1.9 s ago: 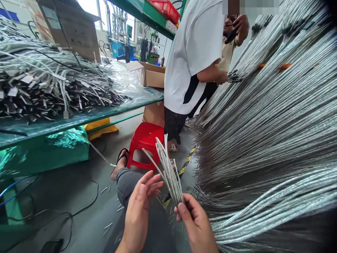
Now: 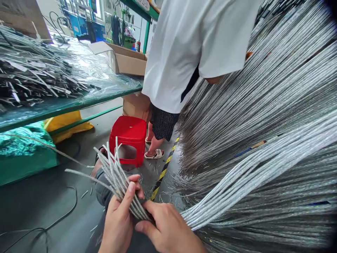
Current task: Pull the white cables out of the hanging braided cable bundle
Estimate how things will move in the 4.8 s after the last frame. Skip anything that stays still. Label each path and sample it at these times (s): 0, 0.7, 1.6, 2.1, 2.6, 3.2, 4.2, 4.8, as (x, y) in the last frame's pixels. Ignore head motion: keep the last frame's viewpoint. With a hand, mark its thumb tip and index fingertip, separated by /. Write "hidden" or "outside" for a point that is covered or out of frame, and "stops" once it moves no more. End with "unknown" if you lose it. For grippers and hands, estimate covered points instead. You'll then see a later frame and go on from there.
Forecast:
bundle of silver-white braided cables: (132, 202) (133, 207) (133, 213) (128, 210) (128, 212) (128, 215) stops
left hand: (135, 183)/(136, 177) (130, 182)/(134, 181) (154, 202)/(151, 202) (140, 193)/(142, 189) (143, 195)/(144, 193) (149, 201)/(150, 202) (150, 201)/(149, 200) (146, 200)/(145, 200)
right hand: (138, 229)/(141, 223) (141, 227)/(140, 223) (153, 183)/(149, 183) (139, 210)/(141, 215) (137, 210)/(140, 216) (150, 195)/(149, 197) (153, 185)/(151, 195) (152, 201)/(155, 204)

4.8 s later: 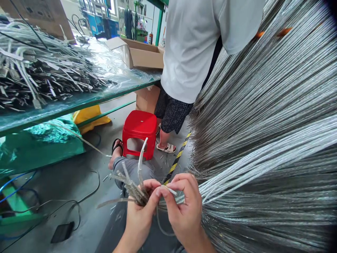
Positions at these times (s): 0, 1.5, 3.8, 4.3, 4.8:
bundle of silver-white braided cables: (144, 199) (157, 199) (149, 200) (148, 201) (142, 196)
left hand: (160, 188)/(158, 187) (169, 187)/(170, 196) (159, 187)/(161, 205) (160, 186)/(166, 195) (152, 182)/(157, 184)
right hand: (165, 188)/(169, 191) (169, 165)/(168, 172) unknown

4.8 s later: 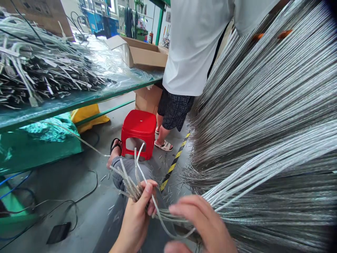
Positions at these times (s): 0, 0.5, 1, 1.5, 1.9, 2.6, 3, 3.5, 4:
bundle of silver-white braided cables: (141, 197) (142, 200) (152, 202) (144, 197) (145, 199) (137, 197) (138, 200) (141, 200) (143, 199)
left hand: (151, 182)/(156, 184) (143, 182)/(154, 184) (162, 190)/(162, 203) (152, 184)/(157, 184) (153, 186)/(160, 192) (152, 185)/(155, 181) (154, 187)/(155, 181) (160, 189)/(158, 192) (162, 187)/(160, 187)

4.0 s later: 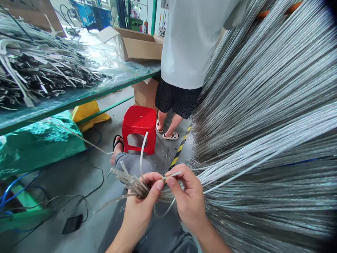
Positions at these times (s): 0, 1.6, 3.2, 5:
bundle of silver-white braided cables: (144, 191) (147, 188) (161, 178) (157, 185)
left hand: (163, 180)/(161, 180) (161, 178)/(162, 179) (175, 168)/(169, 178) (170, 171)/(168, 176)
right hand: (168, 176)/(166, 180) (167, 171)/(162, 174) unknown

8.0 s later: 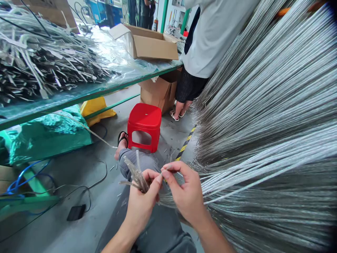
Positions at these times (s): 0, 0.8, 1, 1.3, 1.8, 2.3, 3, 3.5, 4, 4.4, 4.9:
bundle of silver-white braided cables: (144, 188) (147, 187) (148, 186) (155, 189) (160, 190) (158, 191) (161, 193) (148, 186) (147, 185) (159, 178) (159, 182)
left hand: (162, 175)/(161, 183) (168, 176)/(167, 179) (167, 173)/(167, 178) (169, 177)/(170, 190) (174, 176)/(172, 194) (171, 177)/(170, 193) (176, 179)/(172, 197) (159, 169)/(168, 168) (145, 163)/(152, 152) (163, 171)/(168, 169) (167, 178)/(168, 189)
right hand: (165, 172)/(163, 171) (172, 164)/(171, 170) (169, 171)/(169, 169) (170, 169)/(168, 176) (178, 156)/(174, 164) (176, 156)/(170, 163) (184, 150)/(181, 155) (177, 164)/(178, 155) (161, 192)/(158, 192) (161, 183)/(159, 174) (165, 170)/(161, 165)

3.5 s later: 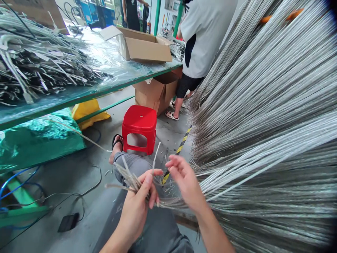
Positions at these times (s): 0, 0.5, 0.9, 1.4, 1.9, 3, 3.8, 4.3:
bundle of silver-white braided cables: (141, 191) (140, 190) (153, 182) (152, 186) (145, 184) (144, 186) (148, 188) (147, 186)
left hand: (152, 173)/(161, 172) (137, 167)/(145, 155) (156, 174)/(162, 172) (160, 182)/(162, 193) (156, 179)/(160, 178) (161, 174)/(161, 178) (164, 178)/(167, 180) (165, 176)/(165, 178)
right hand: (171, 167)/(172, 158) (154, 197)/(152, 197) (154, 187)/(153, 177) (158, 174)/(154, 169) (159, 173)/(157, 177) (164, 179)/(162, 179) (169, 167)/(166, 172) (168, 178)/(164, 177)

